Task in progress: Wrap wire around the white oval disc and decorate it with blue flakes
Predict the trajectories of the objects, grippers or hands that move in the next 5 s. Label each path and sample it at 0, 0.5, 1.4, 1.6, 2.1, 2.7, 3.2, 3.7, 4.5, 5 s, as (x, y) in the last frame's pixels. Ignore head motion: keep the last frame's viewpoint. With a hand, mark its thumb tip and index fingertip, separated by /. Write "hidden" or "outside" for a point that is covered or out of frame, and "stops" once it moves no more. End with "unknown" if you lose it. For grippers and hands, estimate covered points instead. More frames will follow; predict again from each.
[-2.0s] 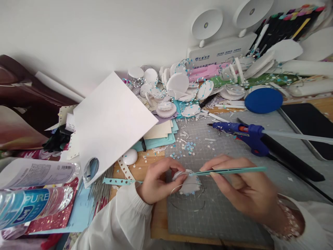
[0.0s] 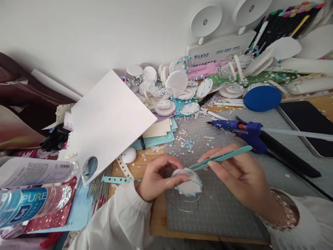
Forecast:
teal tweezers: (221, 158) (219, 162) (225, 152) (224, 153) (211, 161) (215, 161) (215, 161) (215, 162) (212, 166) (227, 157)
left hand: (191, 181)/(182, 172) (191, 181)/(181, 173) (185, 170)/(174, 169) (184, 171)/(173, 172) (188, 178)/(179, 173) (165, 152)/(167, 165) (177, 160)/(180, 158) (171, 154)/(172, 166) (185, 170)/(186, 177) (178, 161)/(177, 173)
right hand: (210, 164)/(210, 162) (208, 165)/(208, 165) (217, 153)/(216, 153) (215, 159)/(217, 160) (196, 178)/(208, 173) (198, 176)/(211, 173) (198, 177)/(211, 173) (198, 177)/(211, 173) (197, 181)/(207, 177) (219, 149)/(219, 168)

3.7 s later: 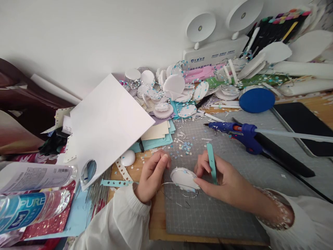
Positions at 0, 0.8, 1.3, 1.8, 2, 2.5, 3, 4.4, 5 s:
white oval disc with wire and blue flakes: (185, 179) (185, 186) (181, 181) (182, 185) (185, 186) (189, 187) stops
teal tweezers: (212, 163) (209, 167) (223, 158) (225, 145) (221, 147) (216, 151) (213, 155) (210, 164) (210, 166)
left hand: (168, 156)/(170, 168) (183, 172)/(184, 179) (176, 163)/(175, 175) (177, 168)/(178, 178) (180, 171)/(183, 177) (176, 163)/(183, 159) (166, 154)/(170, 151) (176, 161)/(178, 163) (178, 163)/(179, 164)
right hand: (196, 179)/(208, 174) (194, 182)/(204, 178) (215, 150)/(216, 169) (217, 145)/(213, 146) (207, 150)/(208, 147) (204, 150)/(205, 149) (202, 153)/(205, 157) (200, 163)/(201, 167) (199, 166)/(201, 167)

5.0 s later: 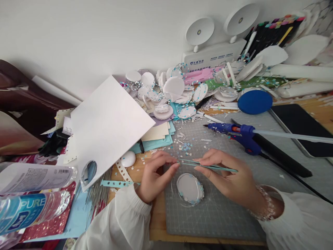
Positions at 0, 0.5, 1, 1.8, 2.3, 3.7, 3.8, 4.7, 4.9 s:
teal tweezers: (210, 166) (211, 163) (210, 164) (174, 184) (162, 184) (166, 187) stops
blue hot glue gun: (237, 133) (237, 133) (237, 133) (237, 133) (237, 133) (219, 147) stops
left hand: (178, 164)/(179, 164) (175, 161)/(178, 162) (177, 163)/(180, 165) (169, 163)/(173, 175) (167, 160)/(166, 176) (179, 170)/(163, 183) stops
right hand: (198, 167)/(201, 168) (201, 162)/(207, 164) (200, 164)/(206, 166) (174, 190)/(174, 194) (246, 167)/(262, 161) (215, 155)/(222, 155) stops

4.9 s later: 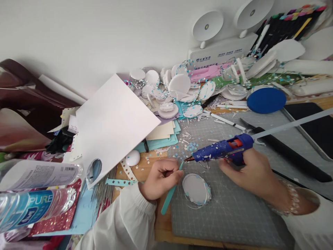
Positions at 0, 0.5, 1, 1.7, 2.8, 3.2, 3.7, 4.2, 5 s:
white oval disc with wire and blue flakes: (196, 190) (196, 190) (196, 190) (196, 190) (195, 193) (192, 190) (192, 183) (195, 184) (195, 186)
teal tweezers: (172, 188) (172, 189) (170, 182) (174, 185) (230, 152) (233, 149) (230, 159) (232, 165) (238, 175)
blue hot glue gun: (227, 149) (242, 128) (236, 130) stops
left hand: (187, 171)/(167, 182) (180, 166)/(176, 184) (171, 156)/(173, 172) (167, 154)/(159, 172) (188, 181)/(187, 179) (186, 176)/(186, 174) (187, 174)/(186, 173) (189, 179)/(187, 176) (189, 179)/(186, 176)
right hand: (223, 155)/(230, 158) (233, 136)/(244, 130) (246, 151)/(255, 144) (170, 177)/(168, 175) (218, 152)/(218, 152) (222, 150)/(221, 151) (220, 159)/(219, 162) (218, 168)/(218, 169) (218, 176)/(217, 173)

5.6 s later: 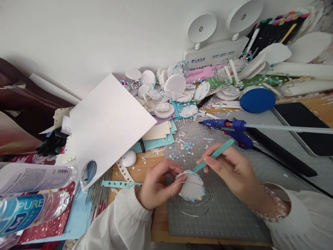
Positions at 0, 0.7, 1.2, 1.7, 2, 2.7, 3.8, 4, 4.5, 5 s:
white oval disc with wire and blue flakes: (191, 187) (191, 189) (187, 183) (184, 183) (183, 178) (175, 186) (188, 189) stops
teal tweezers: (212, 157) (208, 156) (228, 144) (221, 148) (215, 155) (213, 161) (221, 169) (222, 168) (221, 168) (223, 165)
left hand: (185, 179)/(182, 175) (186, 178)/(182, 175) (181, 170)/(191, 171) (178, 169)/(190, 173) (176, 164)/(171, 156) (172, 166)/(171, 166) (186, 171)/(185, 167) (183, 169)/(185, 169) (184, 170)/(186, 169) (178, 163)/(182, 164)
right hand: (205, 157)/(207, 159) (203, 155)/(202, 157) (216, 144)/(215, 144) (206, 151)/(210, 148) (201, 155)/(202, 157) (198, 159)/(198, 162) (207, 169)/(212, 173) (208, 170)/(215, 172) (206, 169)/(211, 169) (207, 166)/(211, 166)

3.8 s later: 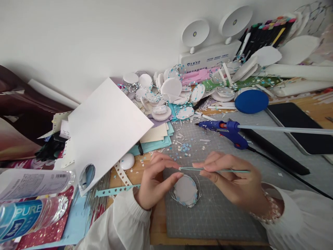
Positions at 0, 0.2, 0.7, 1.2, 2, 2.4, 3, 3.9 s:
teal tweezers: (215, 170) (216, 169) (215, 169) (217, 167) (216, 167) (214, 167) (220, 157) (165, 197)
left hand: (182, 173)/(181, 169) (179, 171)/(182, 171) (181, 172)/(183, 171) (175, 165)/(179, 166) (183, 175)/(180, 174) (185, 179)/(183, 176) (176, 169)/(178, 175) (166, 168)/(168, 183)
right hand: (203, 171)/(206, 174) (204, 171)/(209, 173) (202, 171)/(205, 171) (203, 168)/(206, 168) (205, 170)/(209, 170) (203, 171)/(208, 172) (208, 159)/(212, 162) (211, 182)/(202, 182)

